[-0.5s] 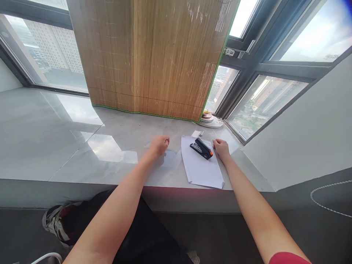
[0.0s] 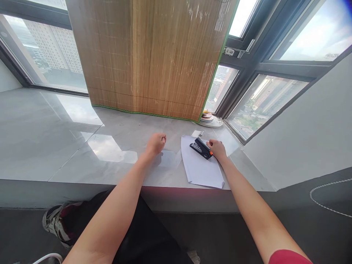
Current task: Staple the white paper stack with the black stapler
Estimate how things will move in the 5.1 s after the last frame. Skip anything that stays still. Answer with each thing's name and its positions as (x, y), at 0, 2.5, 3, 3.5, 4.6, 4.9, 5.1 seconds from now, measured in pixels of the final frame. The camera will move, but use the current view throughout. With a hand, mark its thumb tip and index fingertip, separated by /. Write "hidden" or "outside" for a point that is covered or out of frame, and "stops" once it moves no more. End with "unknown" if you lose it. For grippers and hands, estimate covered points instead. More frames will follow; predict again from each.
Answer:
black stapler with orange button: (201, 149) (201, 149) (132, 143) hidden (169, 144) stops
white paper stack: (202, 164) (113, 162) (125, 161) hidden (166, 162) stops
right hand: (208, 143)/(209, 147) (136, 143)/(138, 141) (131, 152)/(132, 148) unknown

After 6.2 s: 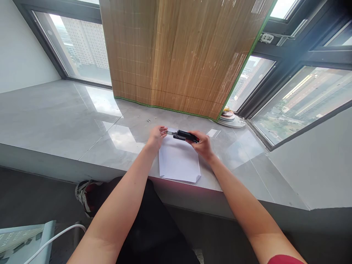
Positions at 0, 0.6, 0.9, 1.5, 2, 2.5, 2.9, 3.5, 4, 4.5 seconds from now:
small strip of staples: hidden hidden hidden (167, 120) (190, 131) (194, 133) (204, 133) (214, 133) stops
small strip of staples: (149, 120) (149, 120) (149, 120) (149, 120) (149, 120) (149, 120) (150, 122) (153, 126) (153, 124) (167, 129)
left hand: (162, 128)/(164, 127) (166, 130)/(169, 127) (167, 131)/(169, 127) (168, 118)/(169, 117) (190, 136)/(191, 133) (182, 126)/(183, 124) (155, 128)/(154, 123) (151, 129)/(154, 128) (157, 123)/(157, 124) (171, 131)/(170, 128)
right hand: (186, 139)/(185, 134) (186, 140)/(179, 140) (190, 137)/(184, 135) (184, 142)/(185, 136) (191, 134)/(189, 131) (195, 133)/(196, 132) (213, 135)/(211, 135) (216, 136)/(214, 132) (194, 134)/(193, 132) (186, 141)/(184, 136)

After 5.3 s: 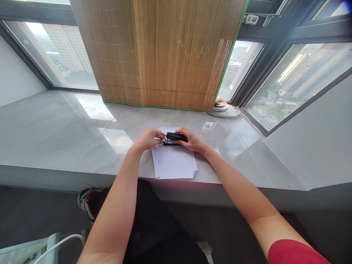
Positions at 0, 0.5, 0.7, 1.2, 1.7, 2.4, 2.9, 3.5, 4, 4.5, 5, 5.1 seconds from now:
black stapler with orange button: (175, 139) (176, 139) (180, 139) (188, 126) (197, 128) (190, 132) (189, 132) (188, 132) (188, 133) (186, 134) (193, 131) (195, 129)
left hand: (164, 142)/(166, 139) (159, 143)/(161, 139) (168, 144)/(170, 136) (173, 131)/(172, 128) (167, 135)/(169, 129) (176, 142)/(184, 138) (177, 144)/(186, 141) stops
right hand: (177, 141)/(174, 135) (177, 142)/(176, 136) (179, 143)/(178, 136) (186, 130)/(189, 124) (196, 130)/(199, 126) (187, 133)/(185, 126) (187, 131)/(182, 126) (186, 132)/(182, 127) (186, 132)/(182, 129) (187, 134)/(182, 134) (195, 132)/(190, 125) (198, 131)/(194, 124)

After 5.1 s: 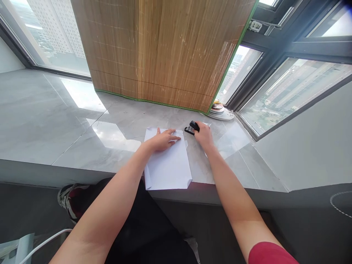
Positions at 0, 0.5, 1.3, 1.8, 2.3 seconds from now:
black stapler with orange button: (192, 128) (170, 131) (200, 137) (203, 140) (203, 140)
white paper stack: (167, 159) (165, 160) (201, 159) (205, 161) (205, 161)
left hand: (173, 141)/(181, 140) (147, 114)/(151, 122) (152, 117)/(155, 125) (150, 115)/(149, 127) (206, 154)/(194, 161)
right hand: (194, 131)/(192, 124) (170, 133)/(170, 127) (198, 139)/(199, 132) (229, 128)/(230, 135) (209, 135)/(208, 130)

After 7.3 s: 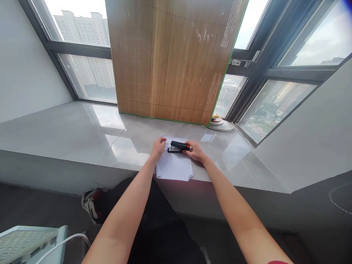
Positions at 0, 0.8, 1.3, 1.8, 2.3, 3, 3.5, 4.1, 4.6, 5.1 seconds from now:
left hand: (164, 143)/(167, 140) (164, 138)/(168, 138) (166, 143)/(168, 142) (167, 150)/(171, 148) (174, 153)/(174, 150) (174, 153)/(174, 150) (173, 152)/(173, 149) (173, 152)/(173, 150) (173, 153)/(170, 147) (167, 143)/(167, 139)

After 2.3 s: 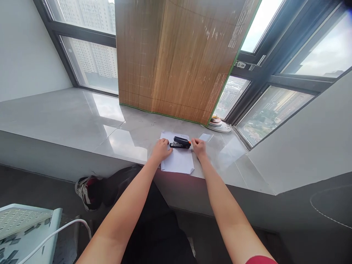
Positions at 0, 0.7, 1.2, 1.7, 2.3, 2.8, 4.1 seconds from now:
left hand: (172, 148)/(172, 146) (171, 149)/(172, 145) (171, 148)/(171, 145) (171, 148)/(171, 145) (170, 149)/(169, 142) (166, 138)/(166, 134) (162, 136)/(162, 128)
right hand: (192, 139)/(197, 145) (190, 141)/(194, 146) (194, 140)/(192, 143) (192, 142)/(195, 148) (190, 140)/(190, 140) (182, 145)/(183, 141) (183, 141)/(186, 138)

